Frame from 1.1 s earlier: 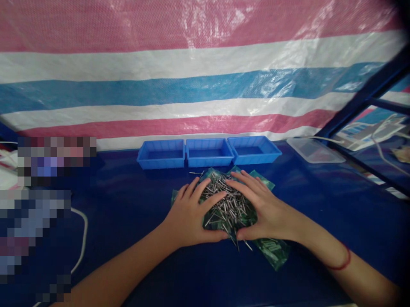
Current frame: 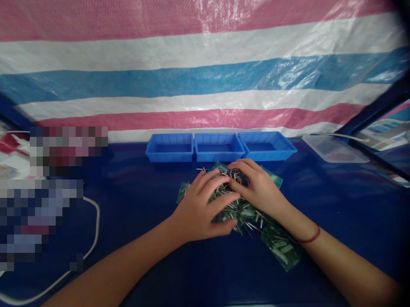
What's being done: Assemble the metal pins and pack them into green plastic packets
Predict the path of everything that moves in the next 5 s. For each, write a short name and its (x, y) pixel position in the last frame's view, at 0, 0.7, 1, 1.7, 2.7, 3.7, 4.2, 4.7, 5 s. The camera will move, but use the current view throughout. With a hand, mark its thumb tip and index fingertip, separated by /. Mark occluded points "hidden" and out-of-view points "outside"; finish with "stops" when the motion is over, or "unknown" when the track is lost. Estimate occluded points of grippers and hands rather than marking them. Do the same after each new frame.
pile of metal pins: (231, 188) (224, 186) (222, 186) (235, 186) (231, 181) (219, 181) stops
left hand: (237, 226)/(239, 199) (243, 235)/(247, 236) (245, 233)/(245, 231) (225, 208)/(230, 196) (243, 236)/(231, 186) (230, 203)/(227, 179) (236, 216)/(233, 186) (222, 192)/(220, 192) (207, 174)/(219, 183)
right hand: (230, 179)/(227, 170) (231, 187)/(228, 174) (230, 187)/(226, 173) (256, 207)/(250, 174) (234, 191)/(234, 176) (259, 168)/(262, 169) (266, 174)/(268, 173) (222, 191)/(221, 179) (236, 187)/(230, 189)

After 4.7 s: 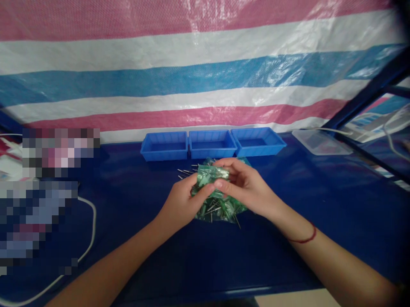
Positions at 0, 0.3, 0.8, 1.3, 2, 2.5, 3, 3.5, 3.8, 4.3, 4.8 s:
green plastic packet: (211, 177) (214, 180) (206, 177) (208, 167) (166, 149) stops
green plastic packet: hidden hidden hidden hidden (243, 167) (241, 166) (239, 159) (227, 183) (231, 191) (167, 144) (169, 147)
left hand: (214, 187)/(214, 187) (199, 170)/(212, 179) (204, 181)/(209, 178) (204, 176)/(204, 164) (171, 157)/(170, 149) (171, 159)/(172, 150) (199, 174)/(197, 156) (220, 196)/(214, 199) (227, 207)/(220, 211) (163, 151)/(161, 148) (164, 154)/(162, 153)
right hand: (214, 185)/(214, 174) (227, 181)/(222, 183) (227, 171)/(220, 167) (220, 177)/(226, 158) (243, 168)/(244, 162) (244, 169)/(239, 169) (251, 155)/(246, 157) (226, 155)/(217, 148) (232, 155)/(216, 154) (230, 158)/(214, 152) (229, 156)/(213, 153)

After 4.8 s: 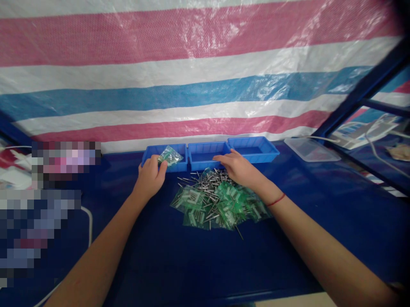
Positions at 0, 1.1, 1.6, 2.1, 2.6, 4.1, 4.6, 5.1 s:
green plastic packet: (170, 156) (203, 171) (206, 185) (160, 153) stops
green plastic packet: hidden hidden hidden hidden (229, 190) (206, 181) (203, 178) (205, 175)
left hand: (165, 163)/(163, 162) (196, 178)/(194, 181) (197, 174)/(206, 193) (162, 156)/(157, 148) (166, 162)/(169, 161) (195, 183)/(201, 174) (197, 184)/(201, 182) (198, 178)/(193, 159)
right hand: (227, 165)/(211, 161) (218, 173)/(214, 166) (216, 191)/(203, 187) (226, 179)/(216, 171) (220, 189)/(219, 191) (212, 180)/(217, 186) (222, 169)/(218, 188) (215, 177)/(218, 185)

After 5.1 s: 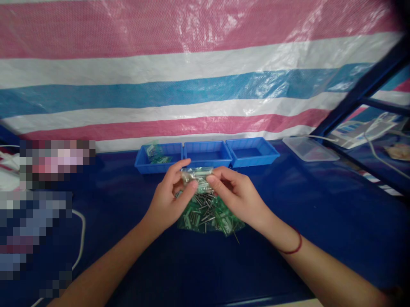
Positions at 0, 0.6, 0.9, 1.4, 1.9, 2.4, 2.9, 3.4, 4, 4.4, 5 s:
green plastic packet: (197, 178) (156, 152) (161, 156) (161, 156) (161, 156) (161, 156) (161, 156) hidden hidden hidden hidden
green plastic packet: hidden (227, 198) (227, 198) (226, 199) (200, 186) (195, 195) (193, 193) (167, 155) (162, 158) stops
green plastic packet: (181, 201) (181, 201) (181, 201) (181, 201) (181, 201) (181, 201) (181, 201) (181, 201) (174, 200) (168, 189) (200, 186)
left hand: (192, 180)/(187, 160) (154, 143)/(150, 141) (158, 147)/(155, 148) (196, 194)/(197, 197) (207, 198)/(204, 185) (181, 191)/(196, 186) (193, 186)/(197, 194) (164, 150)/(160, 141) (181, 204)/(174, 193) (183, 194)/(177, 191) (181, 190)/(188, 180)
right hand: (210, 179)/(213, 188) (220, 165)/(220, 161) (229, 160)/(226, 162) (228, 203)/(238, 196) (205, 185)/(215, 191) (200, 189)/(205, 203) (206, 198)/(193, 192) (217, 184)/(206, 174) (206, 200)/(199, 199) (197, 209)/(192, 221) (209, 193)/(206, 189)

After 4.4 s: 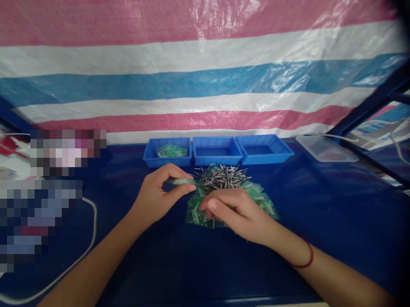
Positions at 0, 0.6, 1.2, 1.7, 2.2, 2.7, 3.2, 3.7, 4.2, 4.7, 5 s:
green plastic packet: (182, 181) (215, 180) (202, 200) (216, 175) (162, 146) (172, 151) (172, 151) (172, 151) (172, 151) (172, 151) hidden
green plastic packet: (197, 211) (197, 211) (197, 211) (197, 211) (197, 211) (198, 210) (196, 199) (197, 180) (214, 175) (206, 189) (171, 149)
left hand: (193, 188)/(188, 184) (192, 183)/(198, 174) (202, 199)/(206, 197) (197, 183)/(206, 182) (160, 151)/(153, 142) (165, 161)/(167, 158) (192, 186)/(195, 184) (197, 186)/(192, 183) (192, 178)/(197, 170) (205, 191)/(206, 184) (170, 155)/(171, 149)
right hand: (208, 203)/(202, 215) (221, 188)/(218, 183) (220, 191)/(211, 214) (222, 183)/(215, 176) (213, 199)/(206, 181) (199, 227)/(201, 210) (202, 206)/(201, 209) (215, 184)/(214, 194) (218, 186)/(219, 190) (219, 187)/(209, 179) (219, 182)/(218, 183)

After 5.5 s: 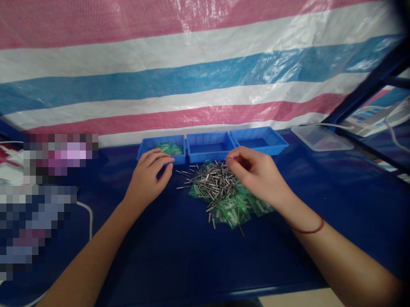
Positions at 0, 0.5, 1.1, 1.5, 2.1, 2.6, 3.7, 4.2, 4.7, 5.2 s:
green plastic packet: (196, 190) (197, 188) (191, 179) (200, 176) (194, 178) (206, 175) (167, 147) stops
green plastic packet: (231, 211) (231, 211) (231, 211) (231, 211) (231, 211) (231, 211) (231, 211) (245, 207) (211, 165) (211, 179)
left hand: (172, 167)/(175, 164) (196, 196)/(199, 194) (181, 176)/(191, 172) (185, 170)/(189, 166) (193, 182)/(193, 181) (188, 174)/(193, 163) (235, 211)/(229, 191) (229, 206)/(238, 204) (202, 165)/(202, 165) (201, 176)/(208, 174)
right hand: (229, 164)/(227, 166) (229, 169)/(226, 172) (222, 176)/(220, 182) (204, 184)/(206, 189) (213, 171)/(207, 181) (212, 181)/(210, 177) (254, 141)/(253, 133) (244, 146)/(240, 142) (212, 172)/(218, 174) (216, 163)/(213, 182)

